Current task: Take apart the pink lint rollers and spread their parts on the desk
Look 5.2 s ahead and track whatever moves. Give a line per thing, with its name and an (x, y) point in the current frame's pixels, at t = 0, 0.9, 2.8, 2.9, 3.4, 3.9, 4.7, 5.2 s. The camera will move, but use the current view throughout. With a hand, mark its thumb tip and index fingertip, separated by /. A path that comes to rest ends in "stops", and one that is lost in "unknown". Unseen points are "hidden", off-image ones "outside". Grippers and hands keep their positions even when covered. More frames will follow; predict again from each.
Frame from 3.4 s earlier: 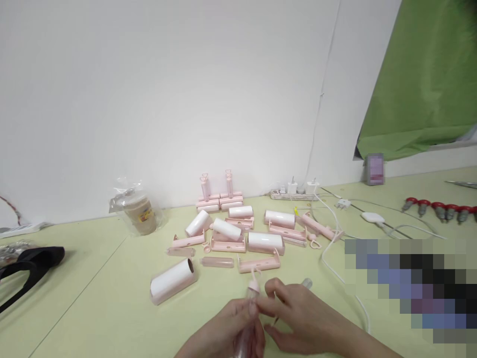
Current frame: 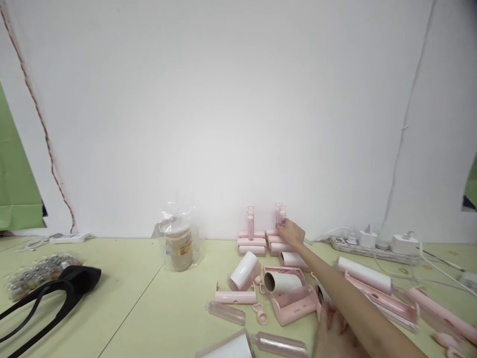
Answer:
pink lint roller frame with clear handle: (282, 242) outside outside outside outside outside outside outside
pink lint roller with clear cover: (279, 231) outside outside stops
white lint roll: (326, 297) (351, 301) stops
left hand: outside/(378, 325) outside outside outside outside outside outside outside
right hand: (279, 223)/(282, 220) outside outside outside outside outside outside unknown

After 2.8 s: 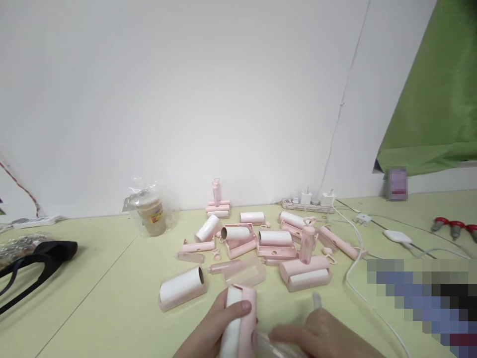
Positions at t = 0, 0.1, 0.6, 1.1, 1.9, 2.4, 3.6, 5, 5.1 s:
pink lint roller frame with clear handle: (247, 326) (240, 321) (253, 327) (258, 336) (265, 345) (264, 347) (269, 345) (268, 339) (268, 339)
white lint roll: (232, 323) (225, 317) (235, 323) (244, 332) (254, 330) (253, 330) (251, 335) (230, 286) (231, 283)
thin metal pry tool: (317, 302) (311, 302) (283, 301) (281, 307) (281, 325) (278, 325) (283, 335) (296, 304) (292, 294)
left hand: (247, 297)/(250, 289) (242, 289)/(241, 283) (252, 315)/(248, 305) (255, 312)/(253, 303) (271, 318)/(259, 306) (271, 325)/(261, 309) (271, 312)/(261, 306) (244, 281)/(235, 260) (245, 277)/(231, 250)
right hand: (296, 353)/(279, 354) (305, 319)/(286, 306) (275, 299)/(264, 295) (277, 317)/(286, 340) (281, 322)/(300, 343) (276, 316)/outside (268, 305)/(283, 352) (266, 268)/(280, 291) (268, 258)/(278, 280)

